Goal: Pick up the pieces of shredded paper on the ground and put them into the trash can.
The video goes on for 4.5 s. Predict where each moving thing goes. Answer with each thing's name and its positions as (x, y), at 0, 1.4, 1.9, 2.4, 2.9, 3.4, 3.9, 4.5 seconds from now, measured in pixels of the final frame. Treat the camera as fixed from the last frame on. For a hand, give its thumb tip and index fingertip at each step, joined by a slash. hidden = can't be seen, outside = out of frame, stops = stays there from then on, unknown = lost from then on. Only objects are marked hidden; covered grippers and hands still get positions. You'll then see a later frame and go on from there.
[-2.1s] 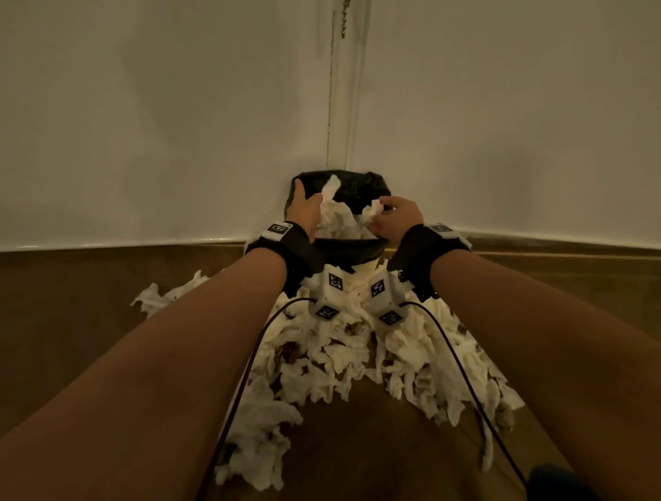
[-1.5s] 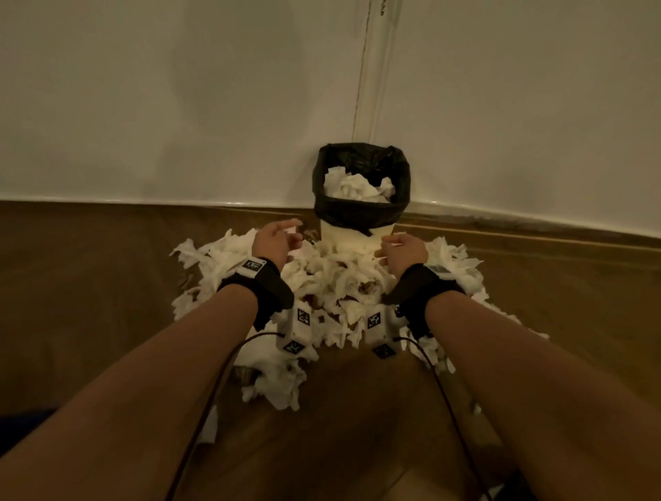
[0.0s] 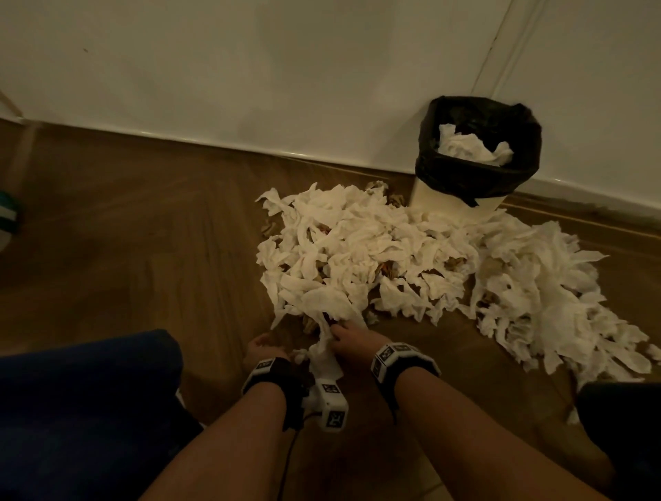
clump of white torn paper: (324, 349) (482, 133) (480, 143) (474, 143) stops
bunch of white paper strips: hidden hidden hidden hidden (343, 290) (325, 309) (338, 294) (357, 287)
left hand: (275, 348)/(267, 338) (460, 123)/(456, 114) (472, 114)/(466, 92) (364, 174)/(370, 160) (310, 308)/(307, 306) (317, 354)/(315, 343) (322, 325)/(306, 330) (309, 338)/(312, 321)
right hand: (344, 355)/(333, 340) (556, 107)/(544, 108) (539, 131)/(530, 116) (433, 214)/(424, 207) (367, 286)/(360, 279) (337, 321)/(329, 305) (362, 282)/(360, 286) (376, 282)/(371, 276)

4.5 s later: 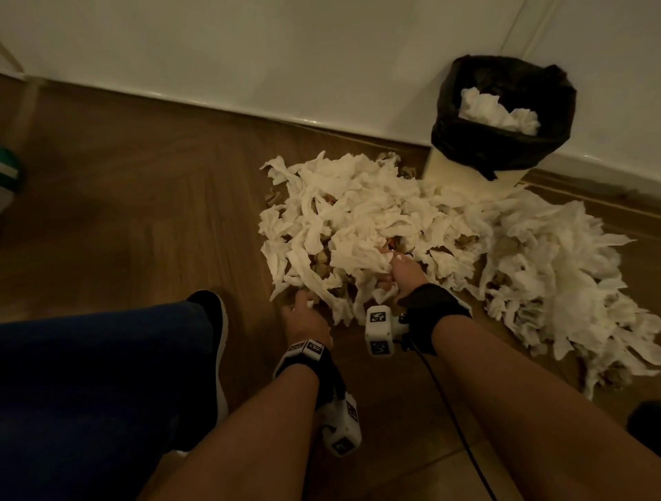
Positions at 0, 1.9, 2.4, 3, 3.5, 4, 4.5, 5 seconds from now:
bunch of white paper strips: (362, 264) (524, 112) (516, 111) (496, 113) stops
left hand: (310, 313)/(314, 297) (485, 100)/(495, 88) (491, 88)/(499, 73) (479, 111)/(483, 108) (395, 211)/(414, 200) (329, 289)/(317, 269) (320, 296)/(313, 280) (322, 274)/(317, 273)
right hand: (381, 260)/(377, 253) (571, 97)/(577, 95) (561, 90)/(565, 78) (544, 92)/(535, 111) (499, 185)/(495, 198) (367, 266)/(364, 256) (358, 297)/(350, 274) (372, 271)/(372, 270)

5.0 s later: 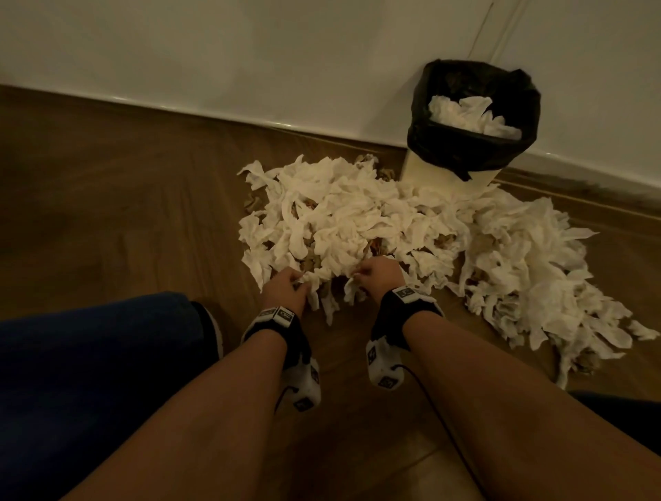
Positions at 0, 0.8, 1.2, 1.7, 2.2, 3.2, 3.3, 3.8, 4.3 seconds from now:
bunch of white and brown paper shreds: (328, 277) (333, 277) (334, 278) (354, 265) (385, 232) (532, 58) (526, 64) (480, 100) (484, 90)
left hand: (306, 279)/(301, 278) (285, 280)/(283, 269) (285, 277)/(285, 259) (322, 247)/(314, 255) (348, 227)/(335, 231) outside/(522, 56) (516, 7)/(514, 43) (470, 19)/(456, 73) (479, 74)/(476, 60)
right hand: (355, 274)/(355, 272) (374, 263)/(372, 268) (369, 273)/(361, 273) (401, 265)/(393, 256) (434, 239)/(424, 214) (639, 40)/(647, 57) (615, 70)/(597, 78) (529, 94)/(525, 93) (519, 105)/(507, 97)

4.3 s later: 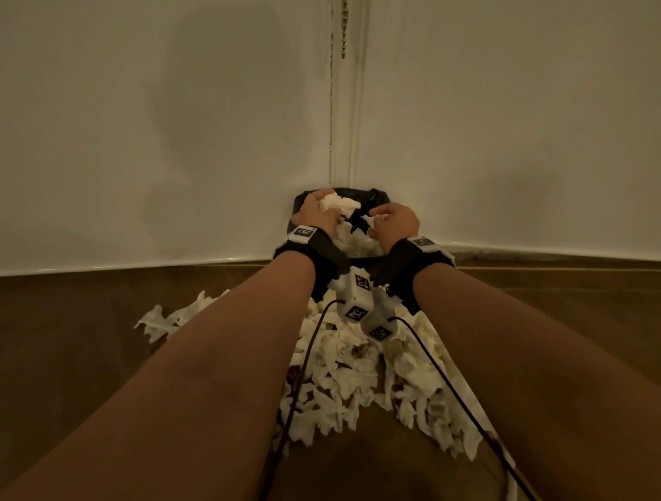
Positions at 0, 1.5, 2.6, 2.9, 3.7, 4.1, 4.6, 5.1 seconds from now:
small white paper scrap: hidden hidden (316, 477) (315, 479) (322, 453) (318, 429) (312, 393) (307, 217)
left hand: (335, 205)/(331, 192) (301, 401)/(317, 397) (329, 446)/(304, 419) (318, 496)/(308, 443) (306, 469)/(308, 438) (319, 439)/(317, 436) (307, 410)/(307, 387) (312, 243)/(322, 227)
right hand: (378, 221)/(367, 215) (370, 372)/(372, 377) (347, 444)/(344, 408) (361, 440)/(351, 423) (369, 487)/(360, 451) (361, 457)/(361, 449) (389, 409)/(387, 397) (424, 236)/(420, 218)

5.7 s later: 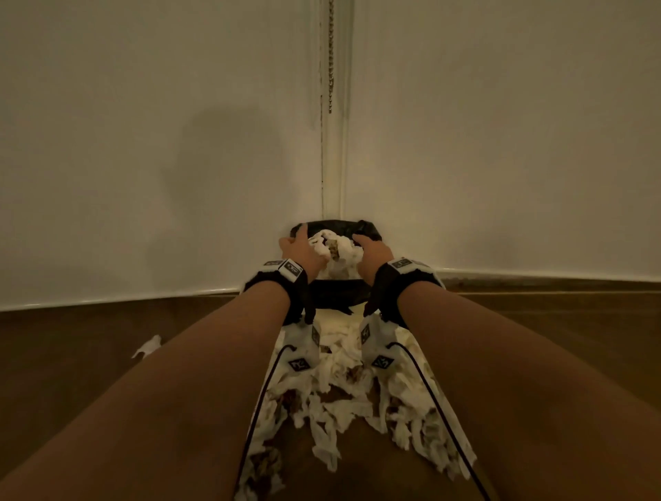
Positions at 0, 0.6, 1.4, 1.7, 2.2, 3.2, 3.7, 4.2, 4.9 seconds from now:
twisted white paper strip: (325, 438) (325, 438) (336, 415) (328, 430) (327, 423) (329, 416) (314, 406) (299, 269) (336, 251)
left hand: (325, 251)/(305, 226) (305, 283)/(312, 274) (336, 443)/(321, 403) (320, 451)/(312, 424) (303, 427)/(303, 412) unknown
right hand: (354, 256)/(353, 238) (371, 278)/(368, 273) (346, 405)/(335, 391) (336, 422)/(332, 406) (348, 426)/(348, 418) (362, 407)/(357, 414) (369, 388)/(368, 390) (399, 248)/(384, 250) (363, 254)/(364, 254)

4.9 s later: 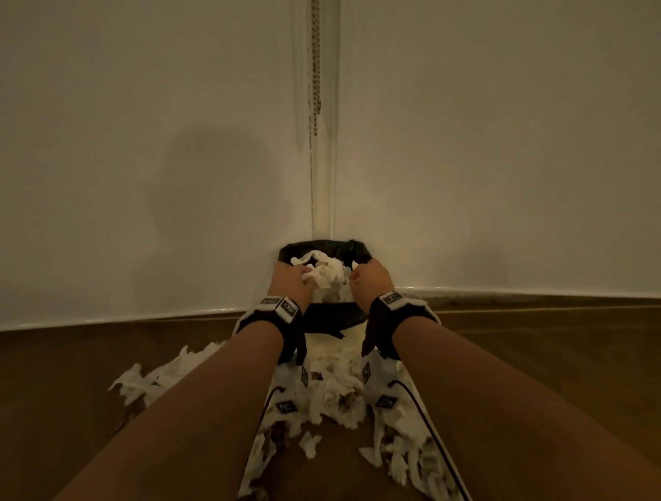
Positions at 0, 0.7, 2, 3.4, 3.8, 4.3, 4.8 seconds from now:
twisted white paper strip: (325, 273) (319, 290) (319, 290) hidden hidden hidden hidden
small white paper scrap: (310, 444) (310, 444) (325, 478) (325, 380) (334, 307) (306, 282) (307, 284)
long white paper shred: (372, 450) (372, 450) (376, 440) (397, 334) (379, 295) (352, 256) (333, 282)
left hand: (307, 273)/(307, 271) (318, 313)/(318, 309) (314, 477)/(314, 469) (329, 384)/(325, 382) (341, 309)/(335, 312) (301, 283)/(296, 280) (313, 299)/(311, 298)
right hand: (353, 276)/(354, 276) (356, 305)/(358, 282) (370, 478)/(360, 472) (406, 332)/(401, 324) (388, 279)/(391, 287) (355, 259)/(348, 259) (328, 294)/(338, 279)

